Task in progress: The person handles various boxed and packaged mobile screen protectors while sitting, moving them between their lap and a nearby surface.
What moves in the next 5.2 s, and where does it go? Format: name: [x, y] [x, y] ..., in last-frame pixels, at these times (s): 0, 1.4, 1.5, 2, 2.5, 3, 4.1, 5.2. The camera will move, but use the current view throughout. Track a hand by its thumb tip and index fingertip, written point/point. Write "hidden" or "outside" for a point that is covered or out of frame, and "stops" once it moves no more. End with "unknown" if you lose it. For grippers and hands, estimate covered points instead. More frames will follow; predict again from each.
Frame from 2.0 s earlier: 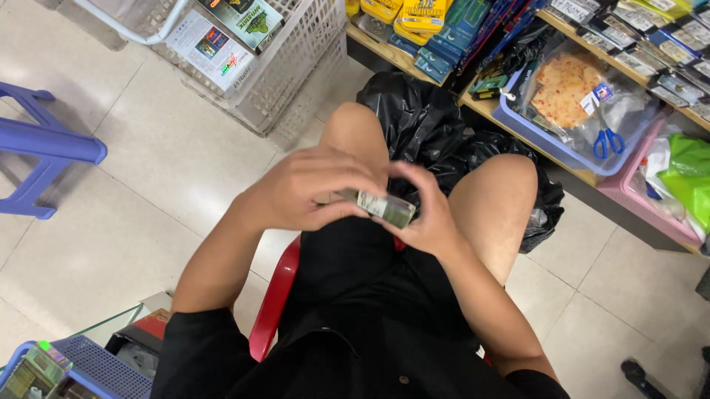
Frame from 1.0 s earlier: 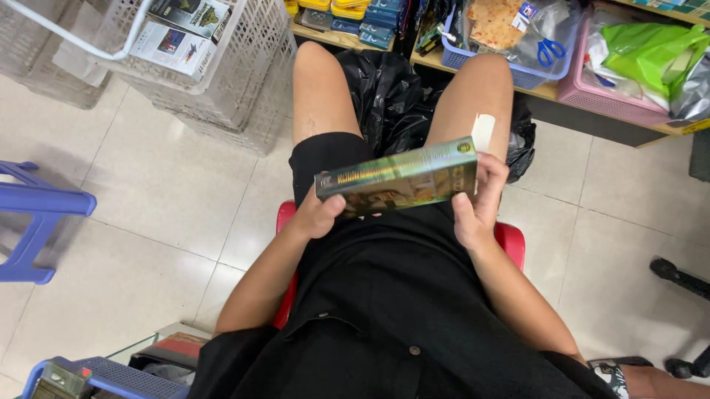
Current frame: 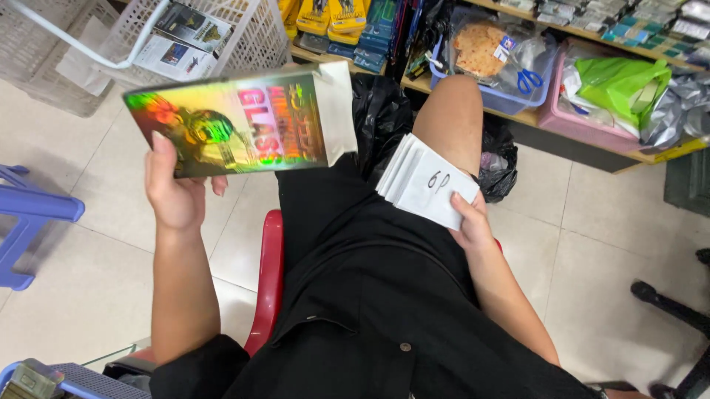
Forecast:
holographic green screen protector box: [242, 122] [345, 177] stops
stack of white paper sleeves: [428, 182] [496, 223] stops
white paper sleeve marked 6P: hidden [451, 200] [452, 199] [434, 202] [431, 203] [439, 188] [414, 218] [419, 201]
left hand: [154, 136]/[205, 132] [418, 243]/[461, 203] [427, 238]/[451, 218] [426, 229]/[451, 188] [424, 229]/[452, 189] [416, 216]/[440, 185] [438, 210]/[471, 203] [441, 218]/[471, 198]
right hand: [455, 195]/[449, 172] [460, 194]/[491, 173] [468, 199]/[495, 180] [467, 201]/[468, 185] [474, 201]/[483, 192] [495, 175]/[508, 170] [456, 192]/[458, 183] [502, 154]/[511, 152]

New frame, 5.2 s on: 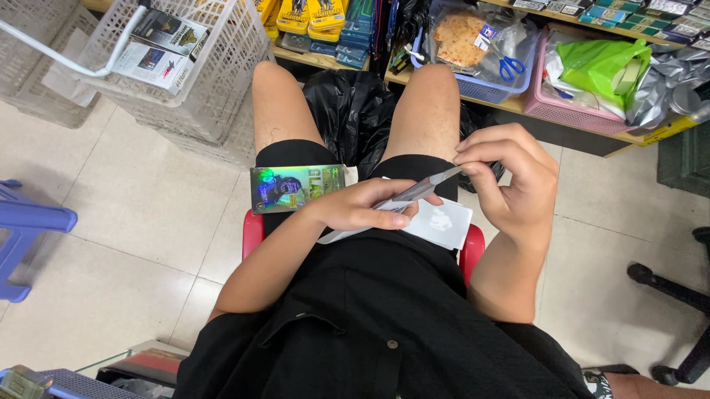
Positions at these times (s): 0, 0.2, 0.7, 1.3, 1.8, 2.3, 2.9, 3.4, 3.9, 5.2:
white paper sleeve marked 6P: [383, 208] [382, 210] [377, 202] [356, 225] [352, 234] [363, 238] [363, 253] [371, 203] [347, 144] [353, 215]
black glass screen protector: hidden [451, 170] [463, 195] [388, 132] [371, 117] [393, 135] [426, 170] [454, 220] [380, 196] [448, 231]
left hand: [406, 224]/[438, 203] [408, 226]/[440, 204] [389, 168]/[430, 176] [353, 129]/[414, 132] [327, 125]/[384, 121] [350, 141]/[398, 153] [392, 170]/[431, 205] [354, 161]/[377, 105] [315, 135]/[267, 113] [383, 177]/[387, 151]
right hand: [458, 157]/[466, 154] [444, 176]/[448, 160] [525, 159]/[534, 130] [416, 193]/[418, 136] [356, 243]/[328, 191] [416, 195]/[374, 136] [444, 167]/[464, 101] [483, 203]/[486, 177] [368, 201]/[370, 193] [442, 235]/[443, 220]

